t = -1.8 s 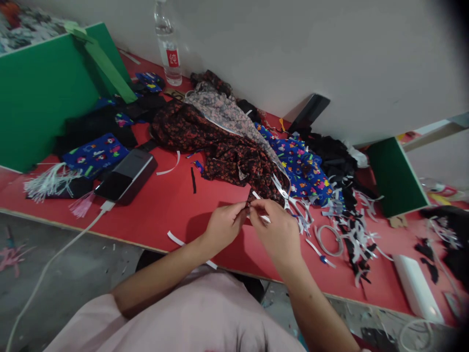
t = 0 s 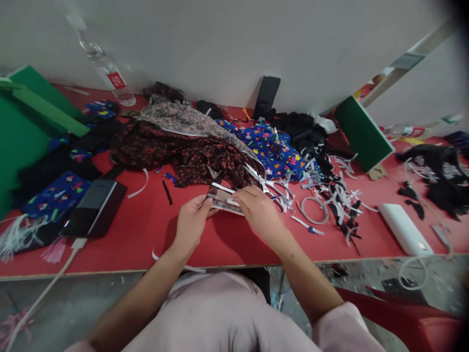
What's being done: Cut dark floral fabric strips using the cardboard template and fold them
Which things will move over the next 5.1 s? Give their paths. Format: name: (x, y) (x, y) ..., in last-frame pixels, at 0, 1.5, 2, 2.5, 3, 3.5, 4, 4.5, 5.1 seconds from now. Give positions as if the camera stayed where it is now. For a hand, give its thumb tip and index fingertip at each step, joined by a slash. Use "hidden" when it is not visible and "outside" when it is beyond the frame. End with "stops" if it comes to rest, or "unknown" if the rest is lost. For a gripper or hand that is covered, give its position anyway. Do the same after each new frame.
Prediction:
cardboard template with dark fabric and colored strips: (227, 198) (222, 204) (222, 203) (222, 205) (219, 206) (219, 208) (216, 208) stops
left hand: (213, 198)/(218, 195) (197, 219)/(199, 211) (204, 216)/(205, 210) (207, 220)/(206, 211) (204, 216)/(203, 213) (208, 218)/(209, 217) (209, 214)/(209, 214) (210, 209)/(208, 211) (209, 208)/(205, 207)
right hand: (239, 198)/(230, 200) (225, 216)/(223, 216) (223, 214)/(220, 213) (222, 212)/(220, 210) (224, 211)/(224, 213) (221, 226)/(224, 214) (224, 213)/(226, 213) (224, 206)/(225, 207) (223, 206)/(223, 205)

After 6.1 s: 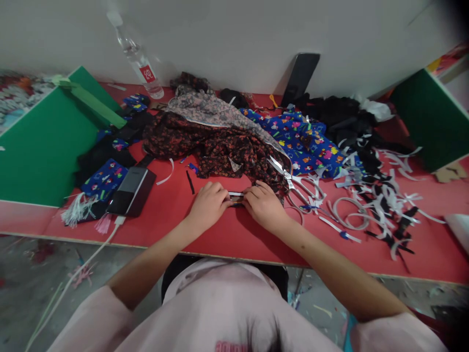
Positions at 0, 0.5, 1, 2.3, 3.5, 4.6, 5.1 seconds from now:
cardboard template with dark fabric and colored strips: (235, 198) (236, 199) (237, 199) (246, 199) (245, 199) (249, 199) (252, 199)
left hand: (232, 203)/(227, 201) (231, 201)/(226, 201) (235, 224)/(242, 216) (230, 217)/(239, 207) (248, 218)/(250, 202) stops
right hand: (244, 199)/(242, 198) (244, 199)/(243, 199) (244, 199)/(244, 199) (258, 204)/(260, 204) (257, 199)/(260, 200) (269, 201)/(272, 203) (288, 199)/(283, 194)

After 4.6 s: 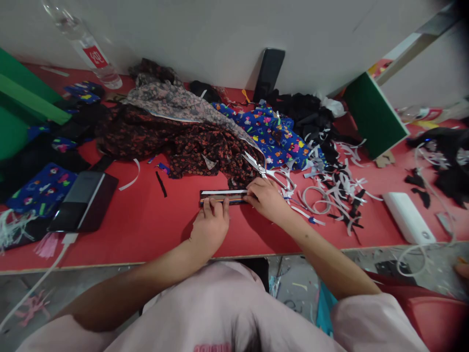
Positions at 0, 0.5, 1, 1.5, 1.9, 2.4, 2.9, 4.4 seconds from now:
cardboard template with dark fabric and colored strips: (226, 197) (229, 197) (228, 198) (229, 197) (228, 197) (225, 197) (226, 198) (207, 222)
left hand: (225, 215)/(227, 200) (224, 215)/(227, 200) (225, 215)/(227, 200) (223, 215)/(227, 200) (219, 214)/(227, 200) (209, 221)/(217, 205) (202, 206)/(203, 188) (209, 195)/(219, 199)
right hand: (245, 196)/(249, 198) (263, 194)/(257, 189) (251, 197)/(259, 198) (254, 199)/(253, 191) (235, 227)/(234, 199) (240, 221)/(235, 204) (241, 217)/(233, 204) (226, 195)/(227, 192)

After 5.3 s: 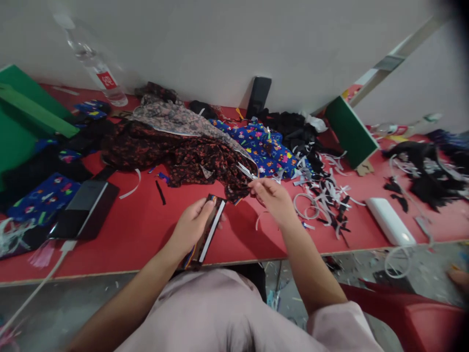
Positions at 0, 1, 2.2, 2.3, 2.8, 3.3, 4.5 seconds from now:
cardboard template with dark fabric and colored strips: (207, 231) (215, 233) (202, 186) (204, 185) (211, 173) (210, 175) (188, 163)
short white ribbon strip: hidden hidden hidden hidden hidden (324, 194) (218, 175)
left hand: (215, 201)/(221, 210) (227, 209)/(230, 219) (223, 199)/(223, 202) (224, 199)/(222, 200) (228, 190)/(224, 187) (225, 189)/(219, 186) (205, 178)/(208, 171)
right hand: (256, 184)/(249, 187) (259, 198)/(253, 196) (229, 207)/(229, 211) (231, 208)/(231, 211) (315, 184)/(309, 182) (329, 192)/(324, 194) (228, 179)/(223, 175)

